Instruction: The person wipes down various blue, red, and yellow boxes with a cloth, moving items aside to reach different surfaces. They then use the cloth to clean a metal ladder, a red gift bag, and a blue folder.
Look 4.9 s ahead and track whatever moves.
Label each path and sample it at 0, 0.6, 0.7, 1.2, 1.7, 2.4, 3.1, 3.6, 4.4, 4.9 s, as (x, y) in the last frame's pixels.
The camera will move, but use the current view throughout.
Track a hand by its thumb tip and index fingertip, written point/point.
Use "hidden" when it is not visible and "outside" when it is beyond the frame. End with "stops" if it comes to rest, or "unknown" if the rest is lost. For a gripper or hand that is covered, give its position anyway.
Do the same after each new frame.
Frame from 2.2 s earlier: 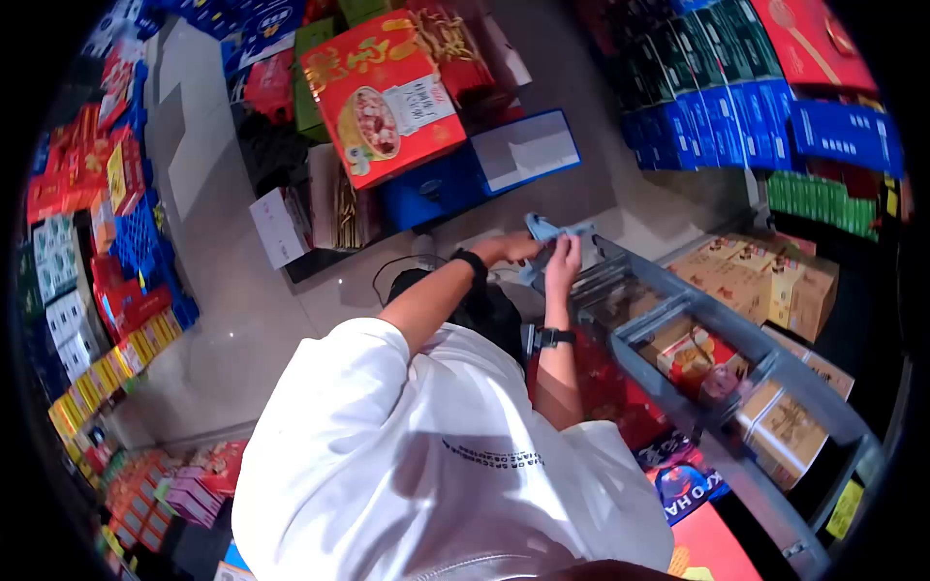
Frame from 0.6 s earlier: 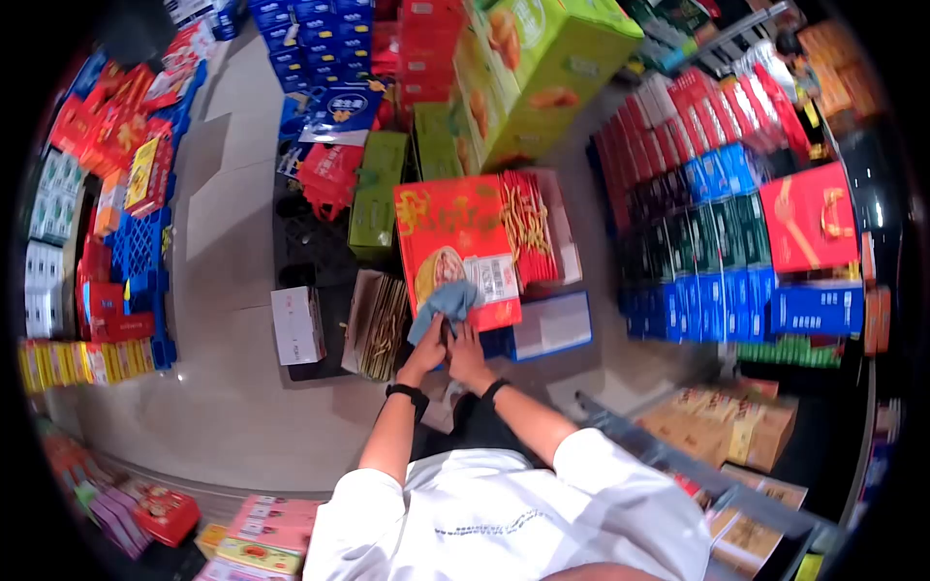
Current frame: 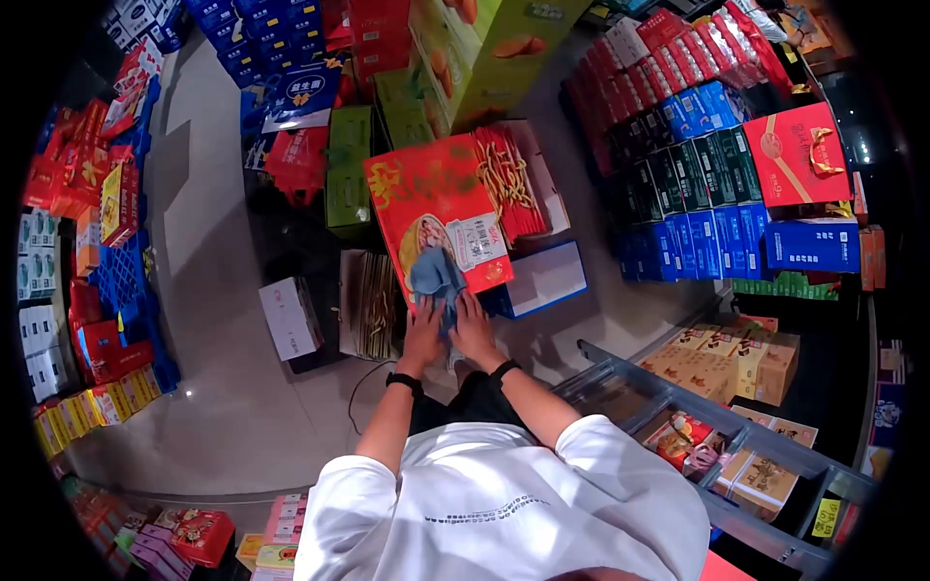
blue-grey cleaning cloth: (434, 279) (411, 260) (416, 282) (431, 246) (446, 275) (430, 266) (410, 248) (410, 257) (422, 246) (428, 214)
left hand: (434, 329)/(440, 294) (407, 292)/(404, 275) (412, 305)/(404, 290) (426, 264)/(417, 252) (436, 274)/(418, 243) (410, 284)/(401, 275) (420, 284)/(408, 259) (429, 288)/(410, 262) (441, 289)/(429, 263) (430, 215)/(417, 183)
right hand: (452, 319)/(457, 288) (428, 306)/(424, 288) (429, 322)/(426, 303) (462, 266)/(465, 268) (461, 292)/(469, 290) (443, 278)/(436, 242) (442, 305)/(443, 269) (435, 262)/(438, 233) (445, 287)/(439, 261) (433, 216)/(434, 192)

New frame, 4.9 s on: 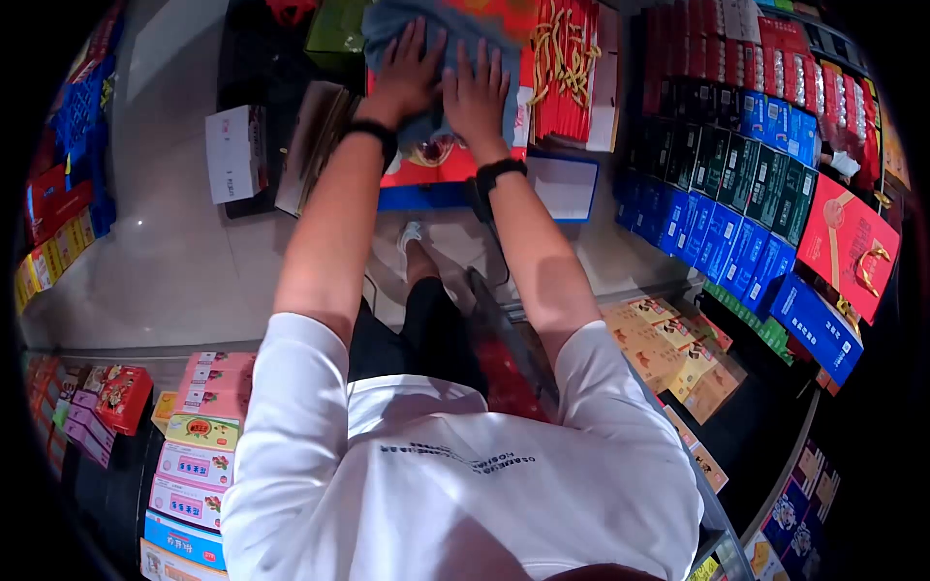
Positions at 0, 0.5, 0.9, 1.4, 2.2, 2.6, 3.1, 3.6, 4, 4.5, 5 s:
blue-grey cleaning cloth: (440, 58) (448, 142) (434, 134) (466, 143) (468, 147) (547, 179) (561, 188) (535, 190) (554, 184) (533, 192) (536, 186)
left hand: (443, 60)/(443, 13) (433, 192)/(443, 153) (395, 181)/(413, 137) (438, 187)/(453, 146) (456, 196)/(452, 154) (534, 217)/(546, 186) (526, 219)/(536, 196) (513, 197)/(510, 185) (532, 216)/(530, 194) (524, 195)/(522, 176) (516, 202)/(522, 178)
right hand: (448, 62)/(462, 31) (440, 189)/(464, 160) (425, 204)/(454, 162) (450, 204)/(473, 167) (506, 188)/(504, 167) (586, 205)/(588, 190) (571, 202)/(581, 195) (557, 203)/(563, 189) (576, 193)/(583, 187) (549, 216)/(555, 211) (530, 214)/(530, 211)

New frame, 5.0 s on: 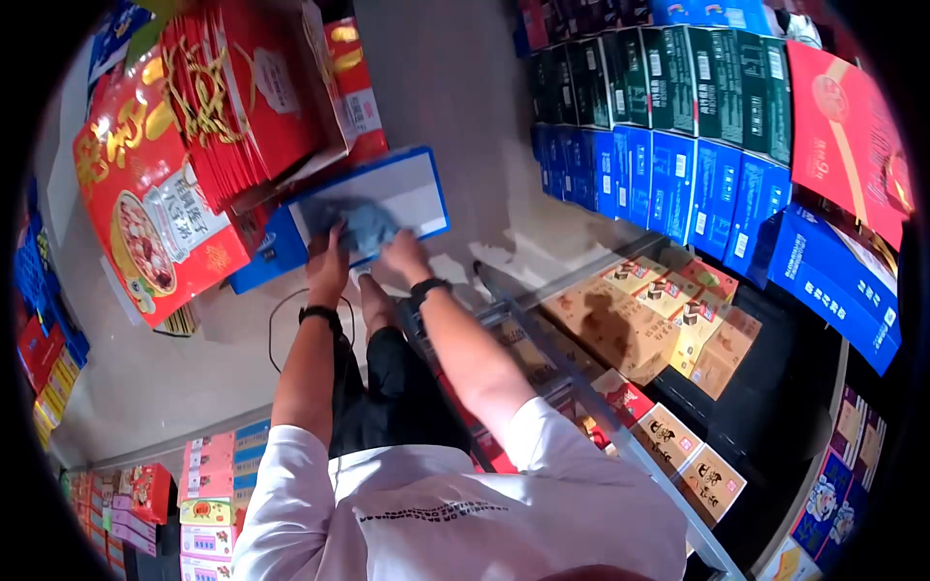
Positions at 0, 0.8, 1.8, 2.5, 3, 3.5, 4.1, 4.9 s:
blue-grey cleaning cloth: (363, 228) (432, 323) (821, 318) (847, 332) (836, 327) (768, 292) (822, 307) (796, 296)
left hand: (337, 261)/(334, 230) (403, 288)/(404, 271) (799, 313)/(790, 309) (856, 245)/(847, 232) (821, 211)/(809, 205) (802, 202)/(782, 199) (855, 222)/(842, 212) (851, 238)/(836, 224)
right hand: (368, 264)/(377, 256) (479, 340)/(480, 325) (808, 330)/(819, 322) (844, 334)/(848, 329) (837, 324)/(839, 316) (772, 287)/(774, 281) (816, 303)/(827, 299) (797, 287)/(803, 281)

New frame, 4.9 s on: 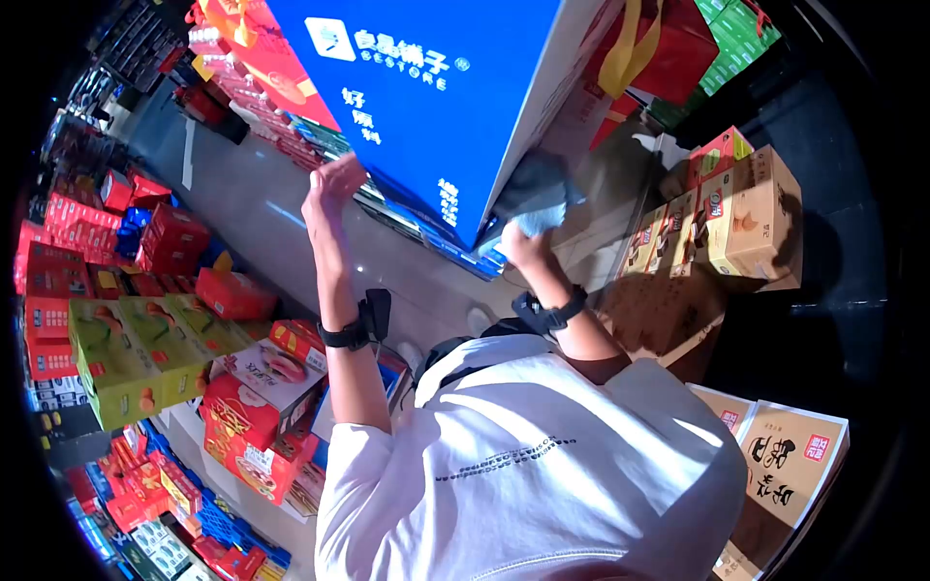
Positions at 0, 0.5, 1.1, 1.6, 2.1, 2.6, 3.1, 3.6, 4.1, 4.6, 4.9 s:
blue-grey cleaning cloth: (530, 200) (521, 235) (410, 143) (410, 175) (448, 170) (375, 187) (308, 99) (315, 27) (304, 52) (282, 47) (274, 23)
left hand: (314, 167)/(353, 149) (387, 178)/(373, 167) (405, 172)/(350, 91) (328, 201)/(309, 133) (338, 298)/(345, 243) (337, 213)/(371, 198) (285, 151)/(306, 118) (193, 28)/(188, 19) outside (252, 65)/(234, 32) (227, 63)/(225, 42)
right hand: (510, 198)/(499, 184) (491, 227)/(490, 213) (416, 176)/(408, 152) (394, 187)/(404, 180) (510, 236)/(530, 196) (343, 221)/(330, 155) (301, 117)/(305, 93) (279, 57)/(286, 43) (277, 75)/(283, 54) (274, 77)/(278, 57) (256, 61)/(256, 37)

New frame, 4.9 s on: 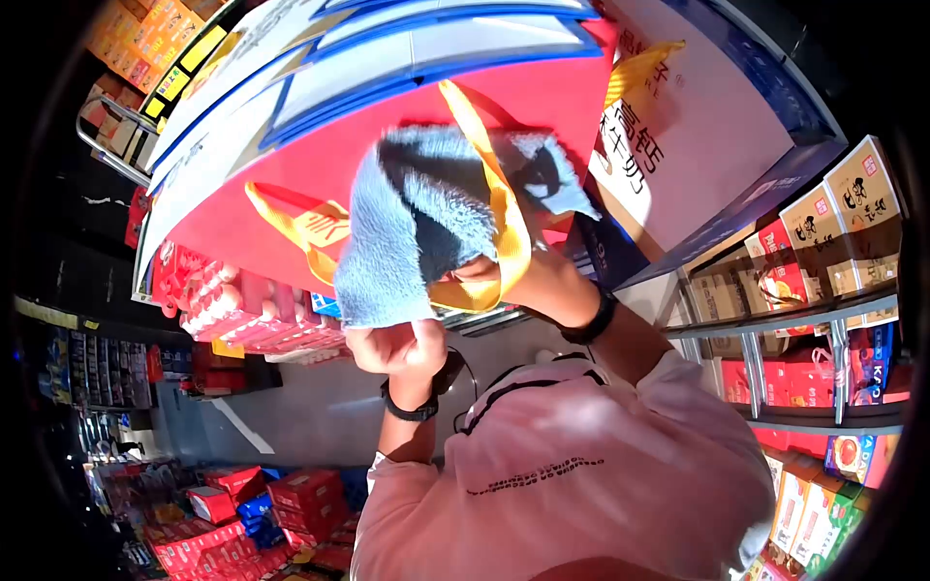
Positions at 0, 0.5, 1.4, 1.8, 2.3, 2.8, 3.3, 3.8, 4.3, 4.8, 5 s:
blue-grey cleaning cloth: (436, 211) (483, 209) (501, 289) (508, 270) (558, 273) (605, 289) (611, 280) (620, 424) (619, 461) (603, 456) (602, 469)
left hand: (416, 298)/(368, 278) (430, 285)/(441, 277) (509, 311)/(513, 302) (505, 286)/(503, 270) (548, 293)/(537, 269) (595, 284)/(572, 267) (638, 308)/(596, 296) (620, 437)/(611, 438) (627, 468)/(623, 476) (620, 441)/(604, 458) (623, 469)/(606, 477)
right hand: (440, 271)/(427, 242) (474, 258)/(459, 224) (505, 301)/(496, 285) (532, 286)/(531, 264) (568, 278)/(566, 270) (621, 258)/(613, 253) (622, 289)/(612, 281) (628, 428)/(612, 432) (618, 447)/(613, 456) (603, 453)/(590, 451) (610, 470)/(589, 461)

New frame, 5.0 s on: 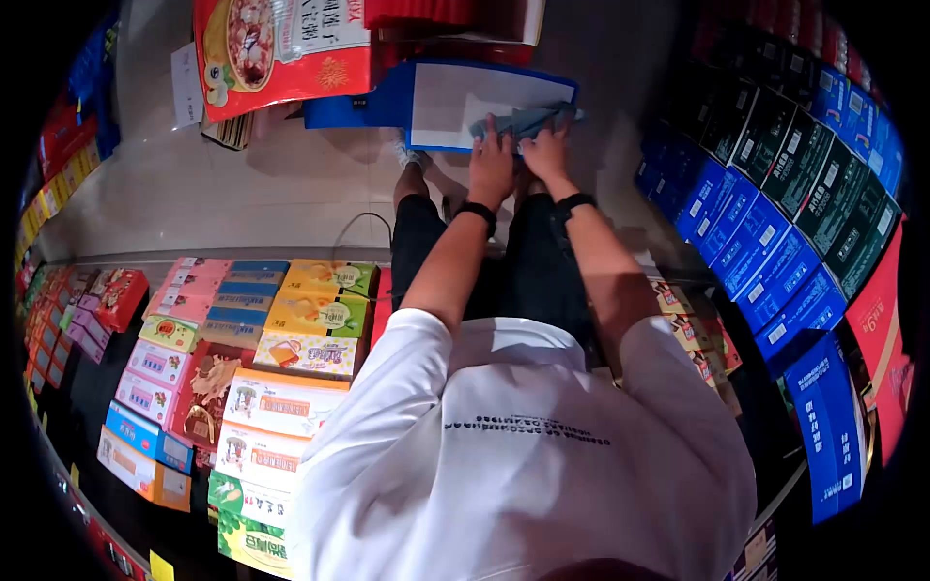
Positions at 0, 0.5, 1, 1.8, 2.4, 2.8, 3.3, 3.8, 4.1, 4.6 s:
blue-grey cleaning cloth: (523, 123) (386, 116) (426, 78) (505, 140) (277, 124) (239, 27) outside (271, 54) outside outside
left hand: (508, 158)/(502, 124) (389, 160)/(388, 131) (425, 118)/(414, 87) (494, 165)/(496, 148) (253, 165)/(254, 154) (262, 43)/(249, 8) outside (292, 77)/(287, 36) outside outside
right hand: (514, 134)/(545, 108) (391, 115)/(391, 82) (449, 108)/(448, 98) (520, 161)/(517, 146) (290, 143)/(280, 131) (271, 35)/outside outside (292, 104)/(300, 65) (308, 8)/outside (333, 25)/outside

